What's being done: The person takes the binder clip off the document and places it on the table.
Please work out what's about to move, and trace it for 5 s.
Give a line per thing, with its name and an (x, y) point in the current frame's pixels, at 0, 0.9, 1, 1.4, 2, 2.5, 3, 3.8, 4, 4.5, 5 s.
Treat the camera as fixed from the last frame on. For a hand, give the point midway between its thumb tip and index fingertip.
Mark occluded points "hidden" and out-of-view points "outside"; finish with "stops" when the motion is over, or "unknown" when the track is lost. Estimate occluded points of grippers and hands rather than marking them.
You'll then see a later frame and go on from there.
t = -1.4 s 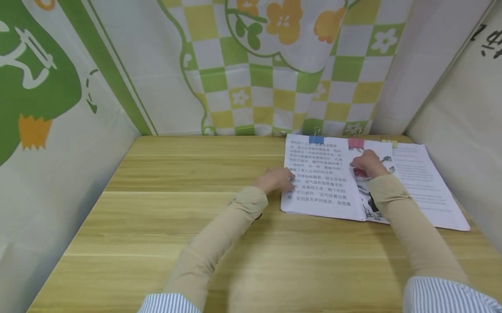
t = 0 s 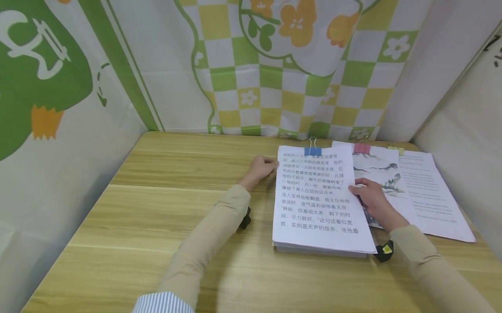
large-print Chinese text document: (321, 197) (303, 227) (303, 227) (301, 229) (293, 231) (290, 233) (284, 235) (277, 237) (275, 237) (267, 235) (259, 236)
blue binder clip: (313, 150) (297, 173) (297, 173) (293, 175) (293, 175) (288, 177) (283, 179) (278, 180) (279, 174) (289, 168) (290, 172)
left hand: (269, 162) (260, 170) (260, 170) (258, 170) (252, 172) (251, 174) (247, 176) (242, 177) (240, 177) (231, 177) (225, 178)
right hand: (339, 183) (326, 209) (326, 208) (327, 190) (301, 159) (282, 161) (277, 163) (272, 165) (273, 162) (285, 156) (286, 160)

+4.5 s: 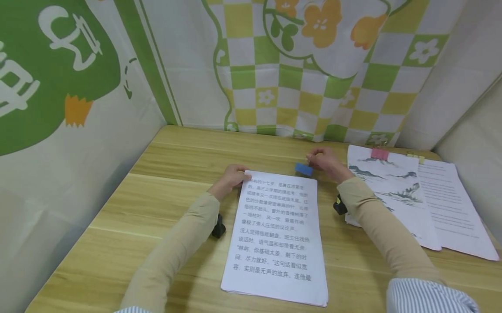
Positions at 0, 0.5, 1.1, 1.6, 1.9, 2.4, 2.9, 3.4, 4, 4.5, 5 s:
large-print Chinese text document: (278, 234) (270, 234) (251, 231) (243, 228) (237, 227) stops
left hand: (245, 174) (239, 175) (222, 174) (214, 174) (209, 173) stops
right hand: (300, 157) (301, 160) (300, 161) (300, 161) (300, 161) (300, 161) (300, 161) (299, 160) (336, 162) (389, 174) (405, 184)

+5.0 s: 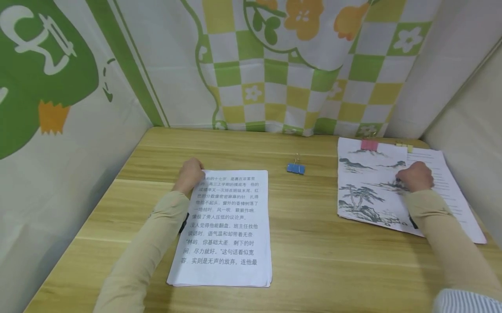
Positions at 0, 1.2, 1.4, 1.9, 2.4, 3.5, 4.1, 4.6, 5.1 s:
landscape painting document: (377, 184) (374, 187) (376, 191) (369, 214) (353, 234) (347, 241) (343, 244) stops
pink binder clip: (369, 145) (367, 145) (366, 148) (355, 160) (338, 174) (334, 178) (329, 181) (331, 185) (331, 185)
left hand: (196, 173) (197, 174) (196, 173) (196, 174) (195, 173) (282, 199) (288, 199) (288, 201) (288, 204)
right hand: (395, 175) (397, 174) (396, 178) (386, 191) (371, 208) (368, 214) (363, 217) (366, 197) (349, 169)

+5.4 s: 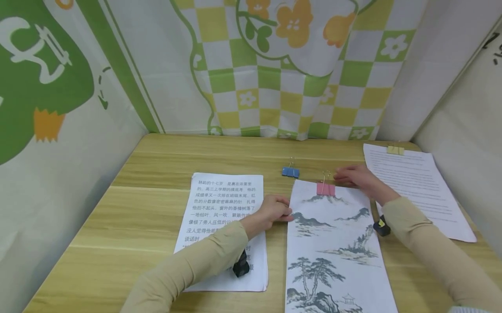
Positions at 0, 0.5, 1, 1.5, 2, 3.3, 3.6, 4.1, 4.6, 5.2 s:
landscape painting document: (336, 247) (335, 247) (334, 246) (331, 246) (330, 246) (324, 244) stops
pink binder clip: (325, 189) (326, 190) (325, 189) (321, 187) (320, 180) (318, 175) stops
left hand: (284, 207) (284, 208) (282, 207) (279, 208) (279, 207) (275, 205) (275, 203) stops
right hand: (327, 171) (315, 173) (315, 171) (312, 171) (314, 164) (312, 160) (312, 160) (311, 159) (310, 159) (319, 156)

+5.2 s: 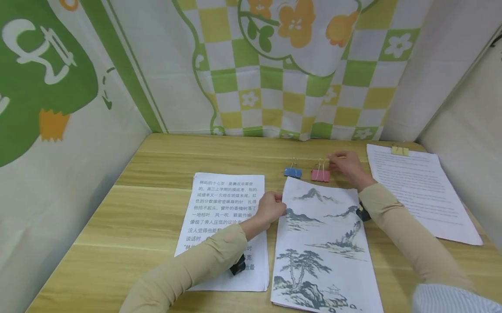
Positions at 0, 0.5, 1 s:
right hand: (322, 156) (386, 168) (441, 190)

